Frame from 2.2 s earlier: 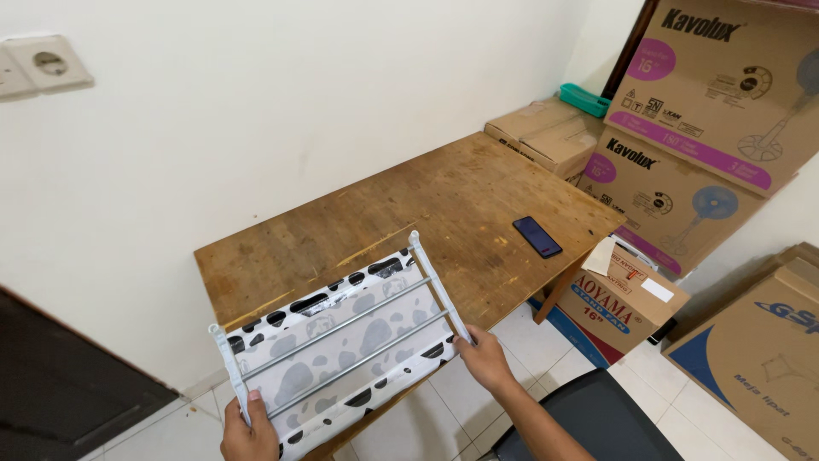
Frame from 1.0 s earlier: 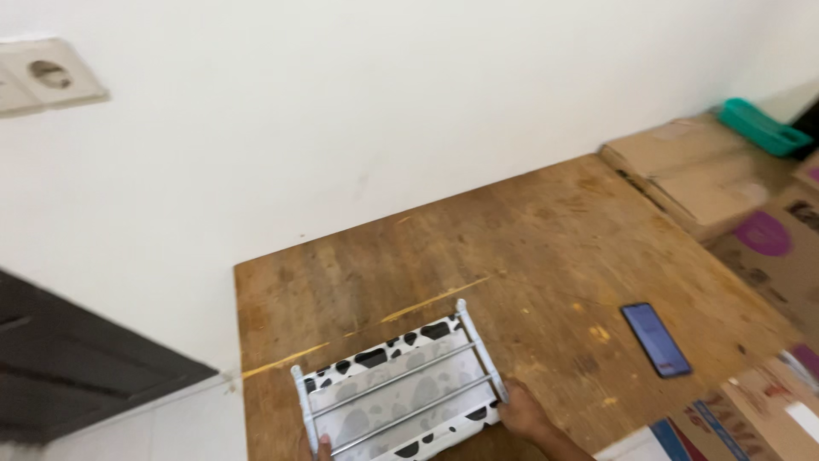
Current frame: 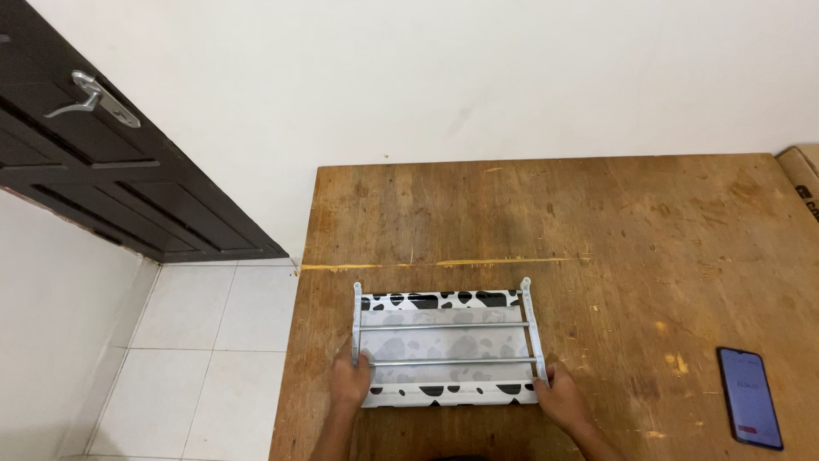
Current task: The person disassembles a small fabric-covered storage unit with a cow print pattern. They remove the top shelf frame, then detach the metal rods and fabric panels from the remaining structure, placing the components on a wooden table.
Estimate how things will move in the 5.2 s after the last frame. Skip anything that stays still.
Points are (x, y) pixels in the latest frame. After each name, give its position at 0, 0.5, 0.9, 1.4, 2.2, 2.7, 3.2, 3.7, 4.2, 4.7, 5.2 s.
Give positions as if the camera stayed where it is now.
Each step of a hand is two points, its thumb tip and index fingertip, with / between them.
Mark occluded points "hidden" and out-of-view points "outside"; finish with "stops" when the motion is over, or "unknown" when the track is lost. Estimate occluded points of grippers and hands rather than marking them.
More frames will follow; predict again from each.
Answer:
cow print shelf frame with metal rods: (447, 347) (453, 340) (452, 343) (454, 347) (457, 347) (469, 340) (467, 339) (467, 340) (466, 341) (472, 347) (472, 346)
left hand: (363, 350)/(352, 332) (373, 361)/(354, 331) (357, 372)/(358, 336) (362, 373)/(361, 340) (373, 370)/(359, 340) (386, 342)/(390, 335) (381, 335)/(389, 336) (384, 329)/(392, 337) (383, 324)/(393, 331) (383, 322)/(388, 334) (386, 326)/(394, 338)
right hand: (537, 377)/(545, 376) (540, 358)/(552, 372) (539, 364)/(551, 380) (537, 363)/(554, 359) (504, 360)/(520, 340) (397, 351)/(394, 337) (388, 354)/(387, 343) (388, 356)/(386, 344) (389, 350)/(384, 340) (392, 353)/(385, 337) (393, 356)/(390, 345)

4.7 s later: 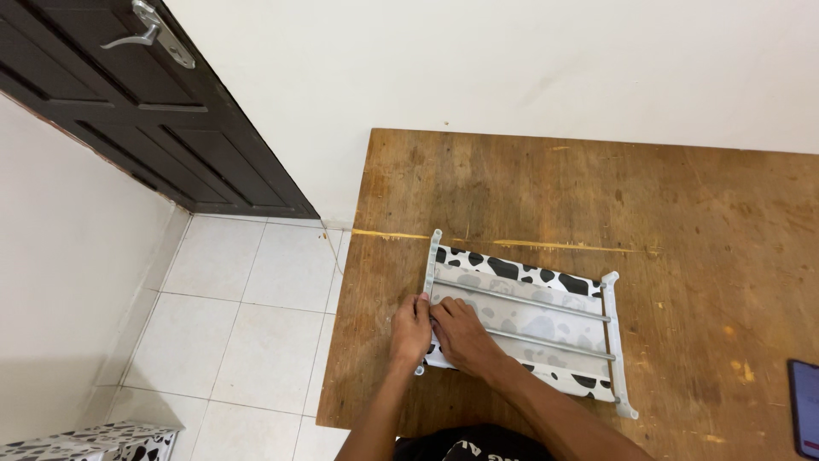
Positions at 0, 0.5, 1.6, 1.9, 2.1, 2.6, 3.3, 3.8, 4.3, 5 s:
left hand: (424, 293)/(427, 305) (426, 297)/(433, 309) (430, 302)/(436, 308) (440, 254)/(438, 249) (445, 245)/(445, 237) (432, 238)/(442, 251) (445, 238)/(442, 247) (453, 237)/(438, 251) (456, 238)/(439, 253) (444, 230)/(448, 253)
right hand: (435, 325)/(428, 309) (436, 328)/(434, 317) (444, 249)/(449, 254) (443, 259)/(441, 260) (446, 256)/(446, 261) (443, 260)/(438, 260) (444, 263)/(435, 257) (440, 262)/(433, 250) (439, 264)/(439, 259) (439, 269)/(431, 261)

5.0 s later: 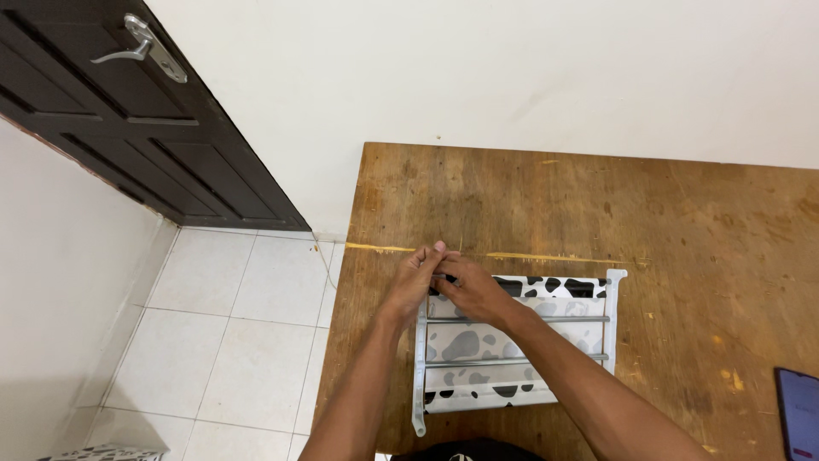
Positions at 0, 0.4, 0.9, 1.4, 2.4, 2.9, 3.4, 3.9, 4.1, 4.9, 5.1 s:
left hand: (440, 244)/(444, 266) (438, 242)/(449, 260) (439, 247)/(451, 265) (434, 242)/(444, 264) (416, 244)/(426, 270) (418, 246)/(436, 267) (421, 249)/(425, 270) (419, 247)/(427, 267) (421, 248)/(426, 268) (416, 275)/(432, 282) (418, 276)/(432, 283)

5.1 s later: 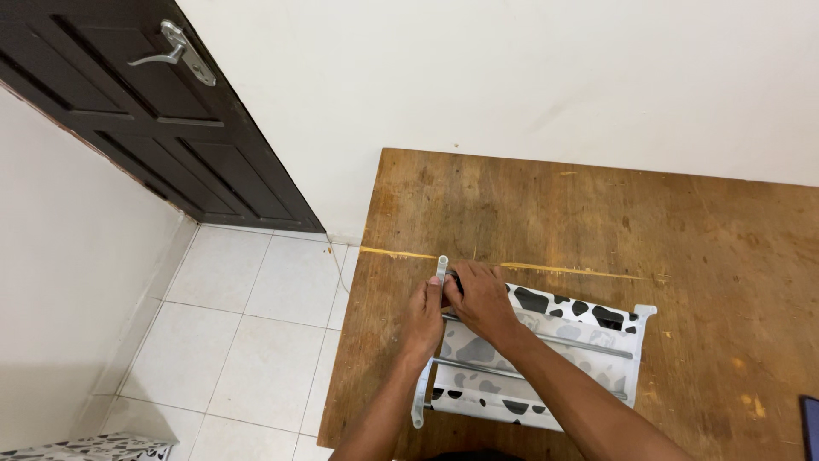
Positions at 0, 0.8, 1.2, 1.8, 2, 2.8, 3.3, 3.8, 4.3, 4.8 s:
cow print shelf frame with metal rods: (534, 351) (533, 347) (532, 342) (538, 342) (540, 339) (533, 330) (535, 330) (544, 340) (536, 332) (544, 347)
left hand: (434, 279)/(448, 288) (435, 273)/(453, 284) (438, 273)/(458, 279) (438, 295)/(455, 305) (445, 302)/(458, 310) (441, 293)/(450, 285) (440, 290)/(454, 299) (442, 288)/(456, 297) (442, 288)/(457, 289) (442, 289)/(457, 299)
right hand: (449, 281)/(452, 273) (452, 275)/(454, 268) (453, 274)/(457, 268) (459, 266)/(464, 263) (461, 263)/(465, 258) (452, 296)/(450, 284) (451, 296)/(450, 287) (451, 297)/(456, 289) stops

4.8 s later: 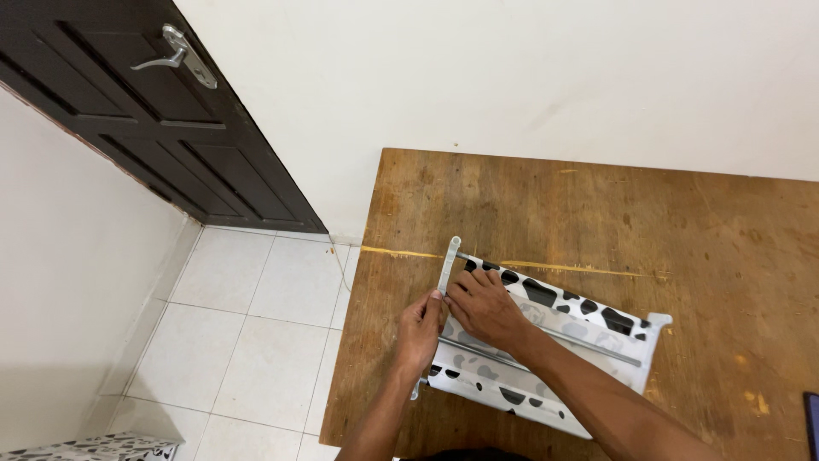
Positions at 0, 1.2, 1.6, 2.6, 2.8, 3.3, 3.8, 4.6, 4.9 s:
right hand: (447, 303)/(451, 295) (446, 304)/(451, 297) (445, 305)/(451, 298) (442, 347)/(440, 327) (442, 344)/(439, 332) (446, 334)/(442, 323) stops

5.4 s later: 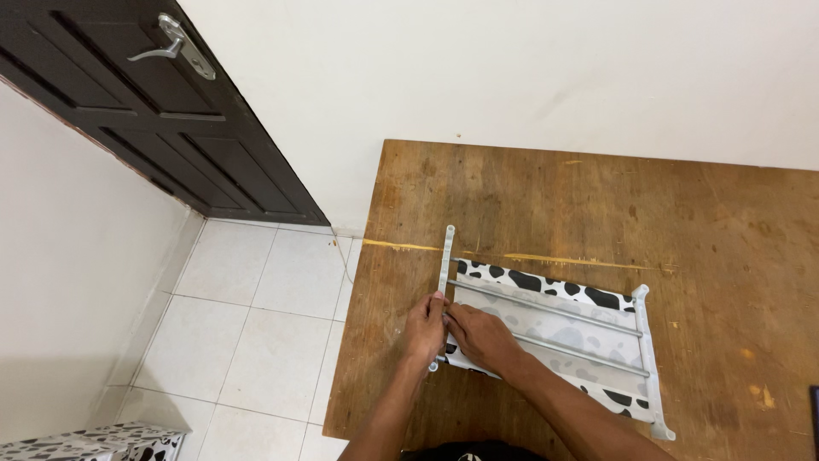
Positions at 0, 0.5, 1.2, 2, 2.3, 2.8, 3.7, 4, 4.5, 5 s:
cow print shelf frame with metal rods: (545, 332) (541, 332) (534, 325) (530, 315) (522, 311) stops
left hand: (439, 294)/(450, 306) (436, 292)/(448, 301) (437, 286)/(449, 292) (434, 292)/(444, 299) (432, 291)/(442, 296) (427, 289)/(436, 297) (426, 291)/(433, 299) (428, 289)/(435, 297) (429, 289)/(436, 296) (425, 294)/(433, 303)
right hand: (447, 321)/(451, 315) (446, 318)/(451, 316) (462, 338)/(460, 316) (445, 320)/(455, 317) (443, 321)/(452, 317) (449, 322)/(445, 314) (442, 361)/(438, 348) (435, 364)/(432, 349) (449, 323)/(444, 310) (452, 306)/(449, 296)

